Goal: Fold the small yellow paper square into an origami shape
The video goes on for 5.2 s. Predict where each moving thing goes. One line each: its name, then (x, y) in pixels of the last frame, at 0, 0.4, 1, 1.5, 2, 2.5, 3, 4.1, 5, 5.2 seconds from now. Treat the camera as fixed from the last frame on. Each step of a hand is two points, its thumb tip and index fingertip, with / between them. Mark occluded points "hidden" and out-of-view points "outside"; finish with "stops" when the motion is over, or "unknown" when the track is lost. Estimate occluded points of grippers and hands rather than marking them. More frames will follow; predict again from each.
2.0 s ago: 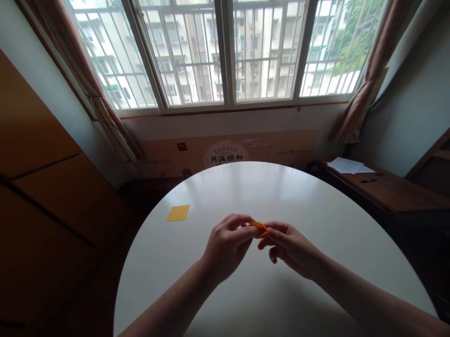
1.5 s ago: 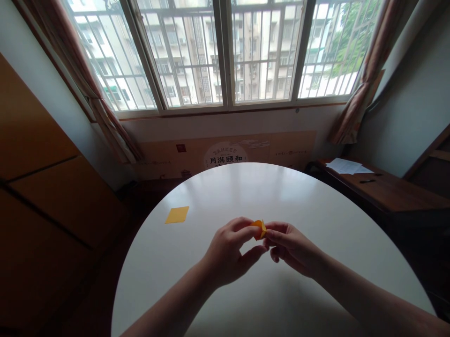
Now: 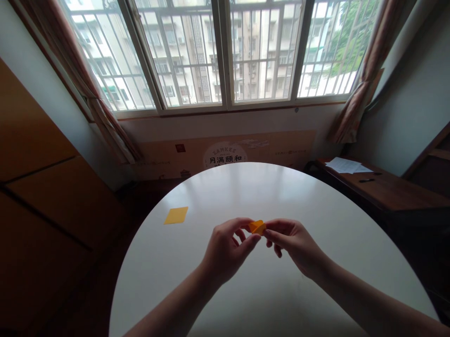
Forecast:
small folded yellow origami paper: (257, 227) (258, 228) (265, 231) (266, 237) (266, 239) (268, 237) (265, 234) (265, 229) (261, 236) (260, 233)
left hand: (259, 234)/(255, 225) (257, 228)/(257, 233) (265, 236)/(268, 238) (273, 245)/(273, 245) (264, 236)/(265, 241) (264, 239)/(267, 241) (262, 233)/(266, 238) (263, 233)/(268, 239) (254, 232)/(258, 232) (253, 231)/(257, 230)
right hand: (262, 235)/(257, 228) (262, 235)/(257, 229) (271, 233)/(266, 229) (270, 234)/(267, 234) (266, 235)/(264, 235) (267, 231)/(265, 232) (267, 232)/(261, 232) (263, 237)/(260, 234) (260, 242)/(259, 242) (264, 236)/(259, 238)

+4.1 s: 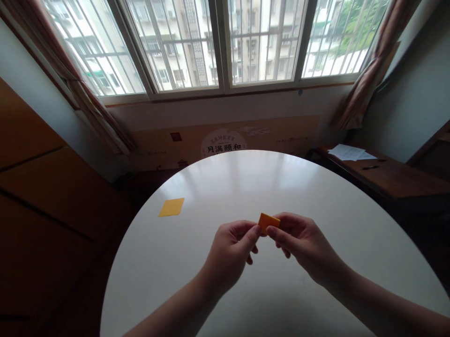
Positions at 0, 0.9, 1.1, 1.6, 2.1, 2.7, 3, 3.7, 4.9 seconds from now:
small folded yellow origami paper: (268, 224) (264, 232) (262, 228) (262, 228) (263, 229) (262, 236) (262, 236) (262, 231) (262, 237)
left hand: (266, 229)/(271, 234) (255, 228)/(260, 228) (255, 226)/(260, 225) (254, 227)/(260, 223) (256, 228)/(263, 228) (263, 233)/(264, 235) (264, 233)/(263, 235) (259, 227)/(257, 229) (261, 232)/(260, 234)
right hand: (266, 233)/(262, 229) (263, 238)/(261, 239) (268, 232)/(262, 233) (269, 228)/(260, 230) (269, 229)/(260, 233) (269, 235)/(261, 240) stops

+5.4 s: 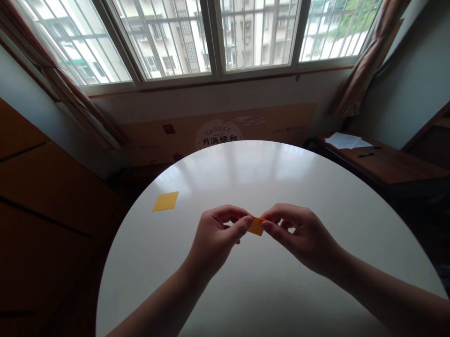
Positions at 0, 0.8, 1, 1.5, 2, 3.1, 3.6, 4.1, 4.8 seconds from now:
small folded yellow origami paper: (257, 226) (258, 219) (256, 217) (261, 225) (258, 224) (262, 218) stops
left hand: (255, 219)/(254, 223) (257, 219)/(258, 224) (253, 214)/(255, 222) (258, 218)/(259, 224) (255, 216)/(257, 221) (254, 221)/(256, 219) (255, 221)/(255, 222) (254, 221)/(254, 223) (257, 219)/(245, 225)
right hand: (261, 226)/(259, 229) (261, 222)/(256, 224) (261, 222)/(253, 221) (265, 219)/(260, 215) (262, 222)/(265, 221) (265, 217)/(271, 216) (266, 218)/(270, 219) (265, 218)/(265, 213) (261, 222)/(261, 205)

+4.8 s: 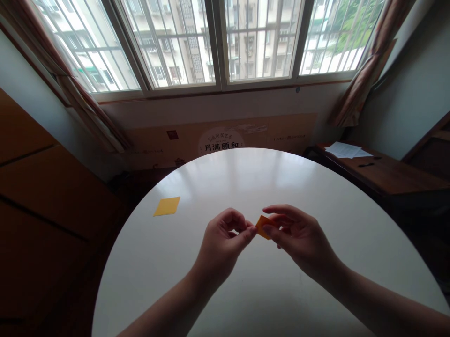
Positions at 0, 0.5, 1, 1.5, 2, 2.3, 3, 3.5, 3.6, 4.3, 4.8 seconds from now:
left hand: (259, 227)/(247, 233) (260, 229)/(249, 233) (261, 228)/(259, 225) (261, 230)/(259, 236) (255, 227)/(253, 233) (261, 230)/(262, 232) (257, 224)/(257, 227) (266, 235)/(263, 242) (267, 236)/(263, 247) (262, 228)/(261, 236) (260, 228)/(256, 239)
right hand: (262, 230)/(263, 214) (259, 235)/(257, 232) (259, 234)/(256, 235) (254, 239)/(257, 246) (262, 229)/(257, 230) (261, 234)/(258, 231) (259, 235)/(258, 237) (264, 232)/(261, 229) (264, 232)/(261, 230) (263, 225)/(260, 233) (260, 227)/(259, 231)

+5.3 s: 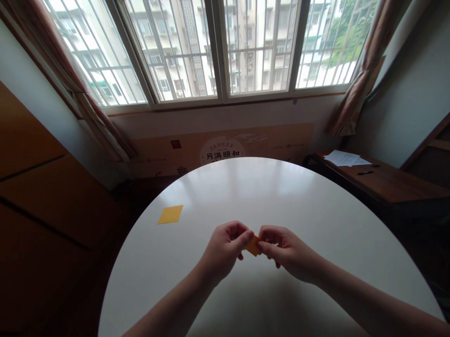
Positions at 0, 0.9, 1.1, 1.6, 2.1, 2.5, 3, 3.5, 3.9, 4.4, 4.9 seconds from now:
small folded yellow origami paper: (254, 246) (255, 239) (257, 246) (261, 249) (260, 256) (264, 262) (259, 252) (251, 241) (255, 251) (256, 256) (262, 242)
left hand: (257, 231)/(252, 241) (253, 233)/(251, 238) (257, 237)/(255, 242) (256, 242)/(257, 248) (253, 253)/(259, 256) (256, 256)/(260, 259) (249, 245)/(252, 249) (244, 235)/(244, 238) (254, 242)/(253, 246) (252, 252)/(253, 253) (245, 243)/(245, 248)
right hand: (255, 245)/(260, 254) (256, 235)/(256, 239) (256, 240)/(260, 245) (259, 244)/(263, 249) (260, 253)/(260, 256) (260, 255)/(262, 260) (268, 252)/(268, 256) (269, 242)/(269, 245) (255, 245)/(256, 251) (253, 248)/(253, 254) (261, 232)/(261, 236)

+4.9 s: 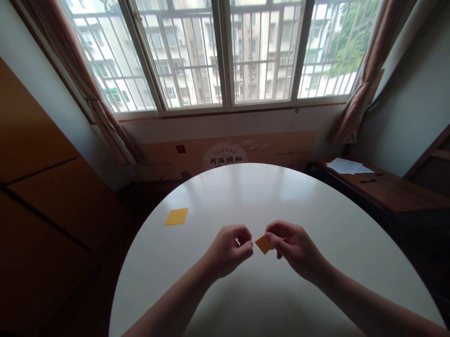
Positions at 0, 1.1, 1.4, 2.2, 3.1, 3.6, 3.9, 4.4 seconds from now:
small folded yellow origami paper: (265, 243) (269, 251) (269, 251) (268, 252) (265, 254) (268, 253) stops
left hand: (249, 244)/(249, 248) (246, 232)/(249, 231) (258, 257)/(270, 255) (262, 269)/(272, 264) (257, 258)/(264, 256) (264, 259)/(267, 257) stops
right hand: (265, 234)/(265, 238) (276, 235)/(270, 235) (280, 241)/(276, 240) (274, 251)/(268, 248) (272, 263)/(267, 257) (274, 257)/(267, 257) stops

